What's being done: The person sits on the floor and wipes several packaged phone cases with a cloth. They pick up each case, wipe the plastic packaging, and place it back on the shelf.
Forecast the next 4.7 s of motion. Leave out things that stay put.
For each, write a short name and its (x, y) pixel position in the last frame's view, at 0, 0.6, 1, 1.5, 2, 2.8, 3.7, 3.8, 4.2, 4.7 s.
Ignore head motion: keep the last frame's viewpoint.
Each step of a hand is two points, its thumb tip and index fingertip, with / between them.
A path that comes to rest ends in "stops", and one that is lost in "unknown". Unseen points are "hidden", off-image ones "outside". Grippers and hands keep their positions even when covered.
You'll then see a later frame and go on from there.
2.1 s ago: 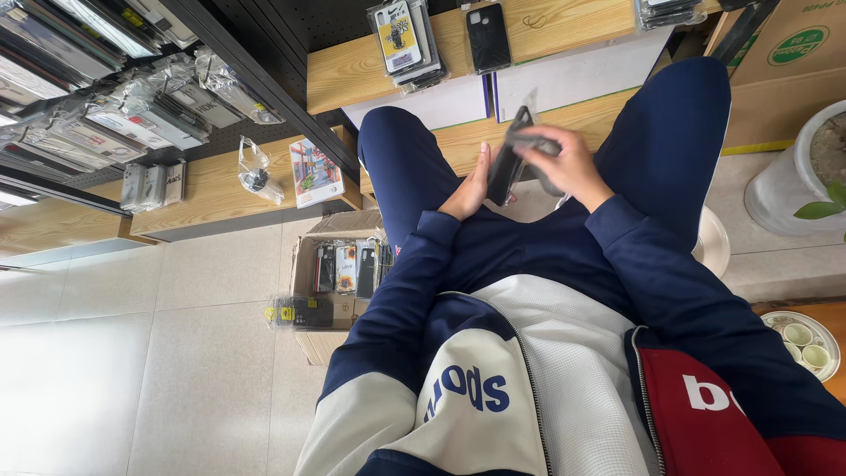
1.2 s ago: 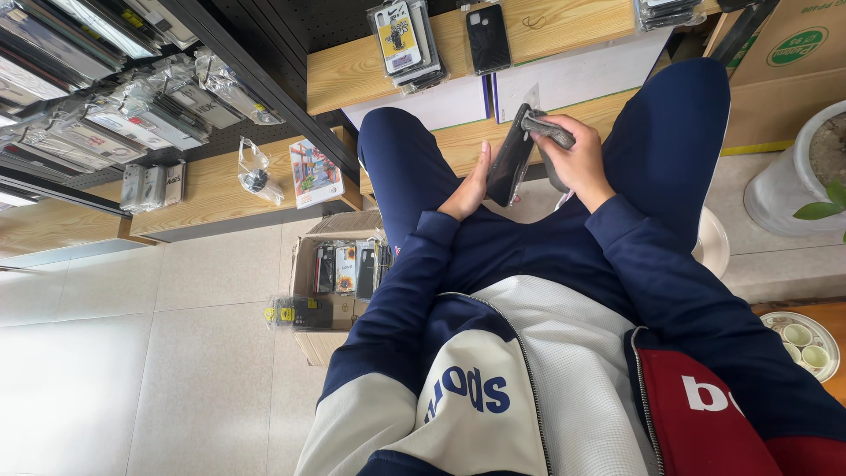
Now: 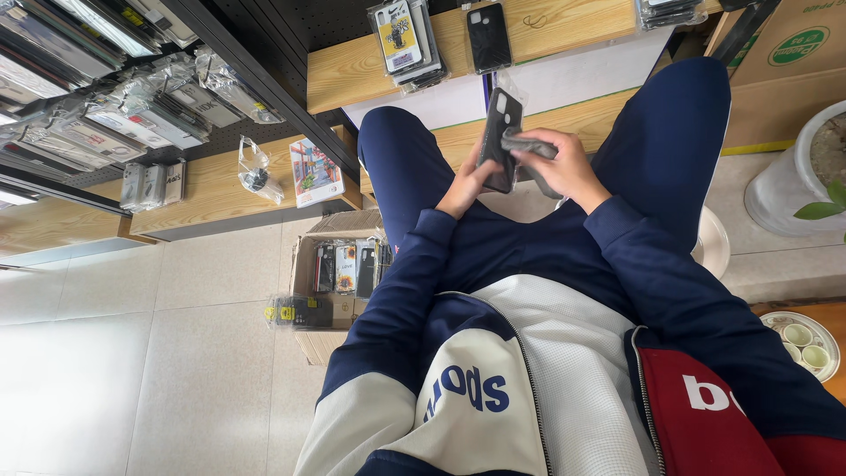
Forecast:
grey cloth: (531, 148) (547, 133) (539, 140) (544, 133) (547, 133) (531, 147) (517, 162) (519, 160) (510, 177) (517, 164)
left hand: (507, 161)/(492, 124) (497, 172)/(496, 127) (488, 166)/(493, 127) (491, 166)/(496, 125) (498, 170)/(509, 137) (478, 133)/(500, 138) (468, 130)/(497, 141) (470, 130)/(498, 140) (465, 132)/(494, 140) (477, 136)/(489, 134)
right hand: (511, 153)/(510, 137) (530, 136)/(530, 119) (519, 145)/(520, 128) (526, 136)/(527, 121) (531, 134)/(532, 119) (510, 151)/(508, 134) (501, 169)/(495, 154) (505, 167)/(498, 151) (495, 188)/(488, 173) (500, 172)/(494, 158)

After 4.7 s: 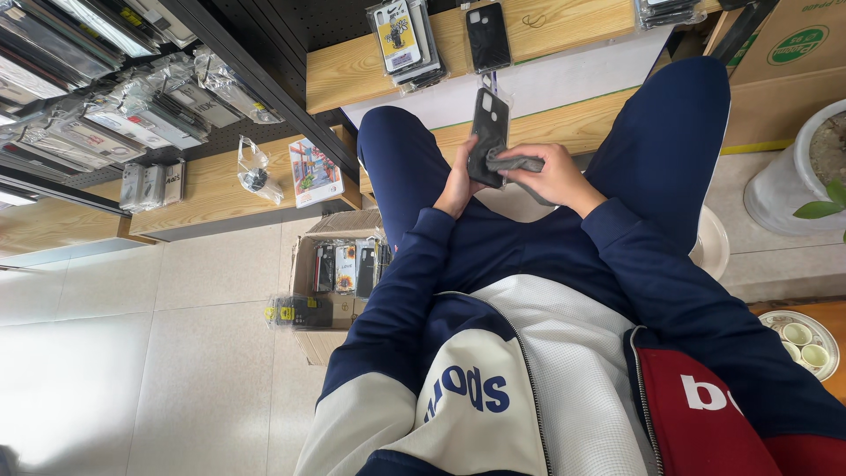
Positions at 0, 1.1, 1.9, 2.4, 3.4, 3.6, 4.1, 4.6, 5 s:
dark phone case in clear plastic: (488, 138) (497, 139) (511, 158) (511, 160) (486, 128) (489, 128) (499, 137) (519, 172) (484, 130)
grey cloth: (517, 164) (543, 133) (544, 136) (543, 135) (534, 144) (533, 145) (536, 142) (534, 142) (525, 156)
left hand: (477, 135)/(489, 134) (483, 157)/(504, 139) (511, 179)/(519, 144) (514, 179)/(516, 146) (489, 141)/(460, 122) (493, 142)/(468, 113) (503, 153)/(482, 118) (522, 183)/(516, 142) (488, 155)/(459, 123)
right hand: (500, 172)/(494, 158) (524, 136)/(525, 121) (524, 137)/(527, 121) (523, 138)/(525, 121) (516, 150)/(513, 134) (514, 149)/(514, 133) (518, 144)/(521, 130) (518, 146)/(517, 131) (498, 163)/(507, 135)

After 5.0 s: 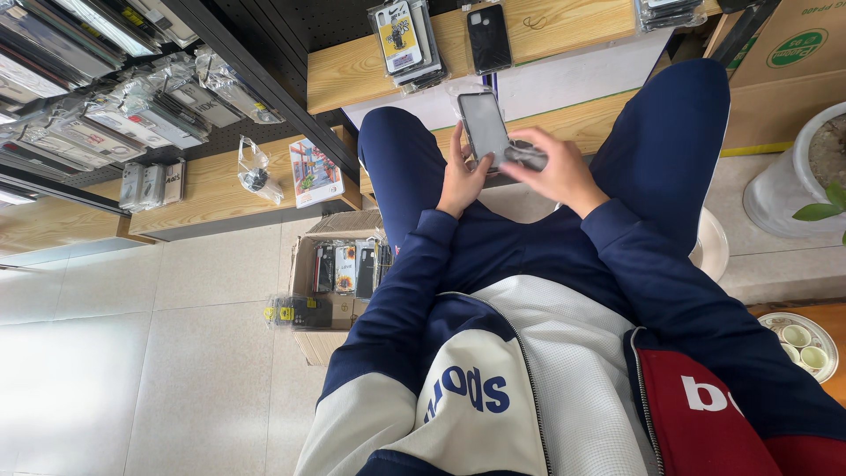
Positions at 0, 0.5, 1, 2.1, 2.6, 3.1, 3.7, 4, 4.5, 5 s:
dark phone case in clear plastic: (485, 131) (499, 115) (511, 94) (483, 31) (483, 43) stops
yellow and white printed phone case in clear plastic: (398, 36) (398, 36) (398, 36) (398, 36) (398, 36) (400, 31) (401, 67) (454, 104) (481, 138) (491, 143)
grey cloth: (526, 157) (538, 143) (549, 155) (553, 152) (553, 150) (550, 148) (544, 153) (545, 155) (524, 157) (529, 150)
left hand: (488, 157)/(460, 124) (485, 137)/(483, 116) (514, 133)/(510, 132) (487, 55)/(457, 34) (404, 45)/(393, 49) (388, 58)/(384, 57) (408, 82)/(404, 82) (455, 123)/(451, 116) (480, 163)/(469, 141) (493, 169)/(483, 136)
right hand: (499, 165)/(508, 137) (519, 144)/(521, 138) (529, 136)/(532, 134) (529, 140)/(527, 141) (530, 141)/(528, 142) (528, 138)/(527, 138) (538, 132)/(547, 127) (542, 130)/(544, 136) (509, 151)/(510, 139) (513, 153)/(513, 141)

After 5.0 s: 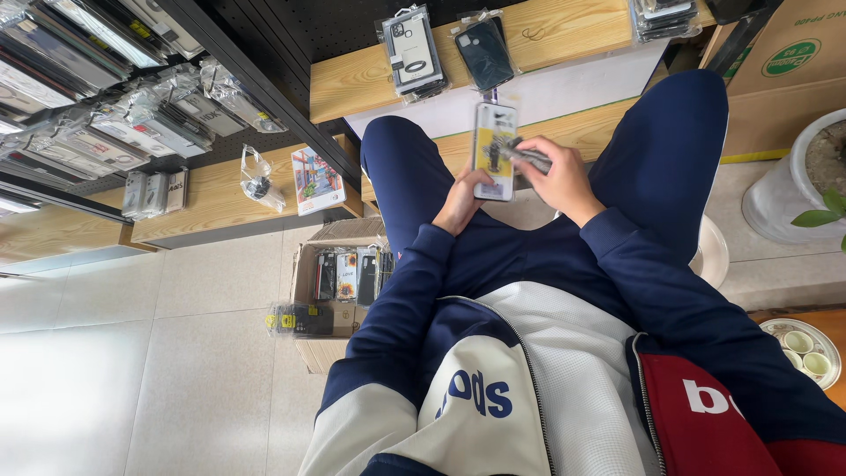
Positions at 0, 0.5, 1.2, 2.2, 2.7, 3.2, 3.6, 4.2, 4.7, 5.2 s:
yellow and white printed phone case in clear plastic: (494, 152) (489, 151) (495, 154) (508, 167) (510, 170) (512, 170) (513, 171) (508, 171) (507, 168) (505, 164)
grey cloth: (531, 159) (518, 171) (530, 161) (540, 152) (541, 151) (543, 148) (543, 149) (535, 154) (528, 163) (529, 161)
left hand: (496, 177)/(485, 145) (489, 177)/(480, 145) (494, 176)/(484, 147) (481, 151)/(506, 157) (482, 151)/(510, 159) (485, 152)/(512, 160) (484, 151)/(513, 161) (479, 152)/(511, 163) (473, 150)/(507, 155) (471, 148)/(504, 158)
right hand: (515, 162)/(516, 150) (504, 178)/(501, 169) (509, 168)/(511, 155) (525, 156)/(523, 142) (525, 154)/(525, 141) (527, 150)/(527, 137) (526, 149)/(527, 137) (518, 159)/(518, 147) (510, 169)/(509, 160) (510, 164)/(511, 154)

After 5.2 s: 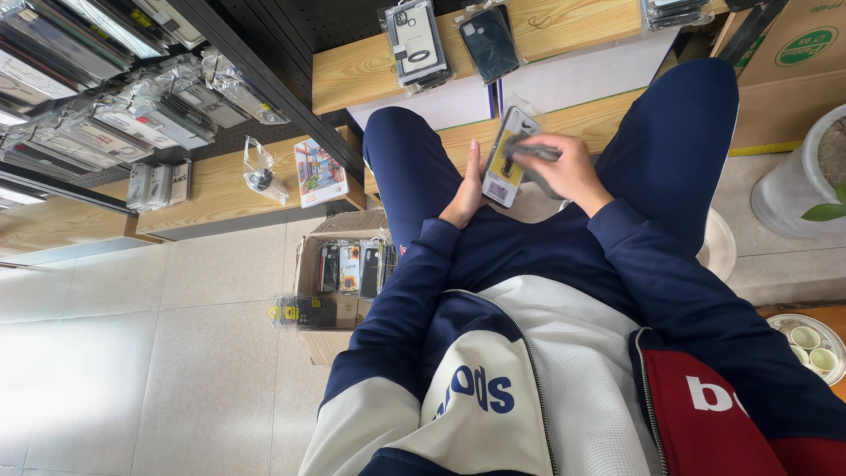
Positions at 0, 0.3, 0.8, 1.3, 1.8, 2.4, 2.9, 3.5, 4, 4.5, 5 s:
grey cloth: (534, 153) (521, 176) (515, 185) (540, 150) (543, 145) (564, 131) (563, 132) (558, 134) (559, 134) (559, 134) (539, 147)
left hand: (475, 139)/(509, 150) (475, 129)/(494, 134) (471, 134)/(496, 133) (483, 139)/(510, 151) (479, 137)/(508, 145) (485, 139)/(517, 149) (478, 138)/(517, 145) (467, 139)/(508, 145) stops
right hand: (514, 156)/(515, 146) (503, 187)/(498, 176) (499, 202)/(494, 190) (520, 153)/(520, 141) (523, 147)/(525, 135) (547, 126)/(551, 118) (548, 127)/(551, 119) (534, 128)/(539, 118) (538, 130)/(542, 119) (539, 130)/(542, 120) (521, 151)/(522, 138)

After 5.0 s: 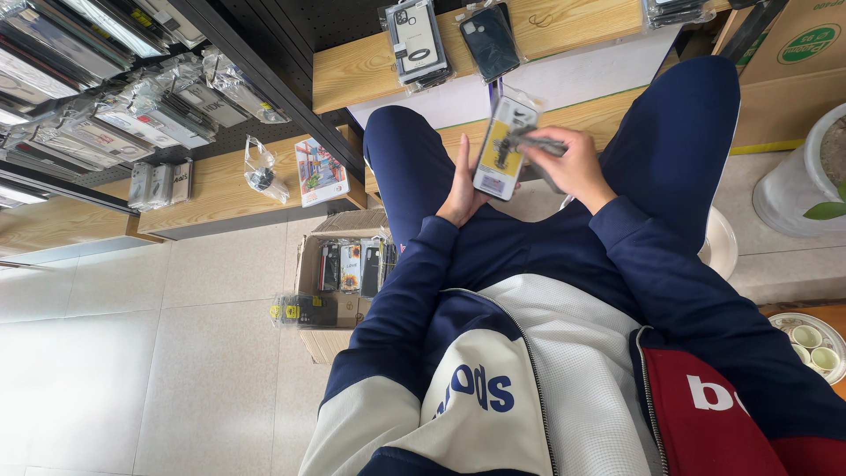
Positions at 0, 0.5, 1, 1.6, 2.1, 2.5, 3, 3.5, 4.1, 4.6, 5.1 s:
yellow and white printed phone case in clear plastic: (505, 149) (512, 159) (511, 159) (513, 165) (512, 162) (497, 145) (501, 149) (495, 145) (483, 135) (502, 142) (508, 146)
grey cloth: (539, 145) (535, 150) (538, 148) (527, 158) (520, 166) (516, 177) (520, 172) (521, 170) (528, 159) (549, 137) (558, 130)
left hand: (463, 133)/(507, 141) (479, 143)/(509, 149) (483, 141)/(510, 151) (499, 133)/(511, 151) (490, 133)/(508, 148) (469, 130)/(491, 137) (484, 132)/(494, 146) (497, 133)/(483, 142) (474, 136)/(477, 132) (491, 144)/(488, 139) (497, 146)/(493, 140)
right hand: (521, 149)/(523, 137) (517, 151)/(515, 142) (522, 149)/(520, 138) (511, 164)/(508, 154) (504, 174)/(499, 163) (499, 188)/(494, 177) (501, 182)/(498, 170) (501, 179)/(500, 167) (506, 168)/(507, 153) (523, 135)/(529, 123) (535, 123)/(541, 112)

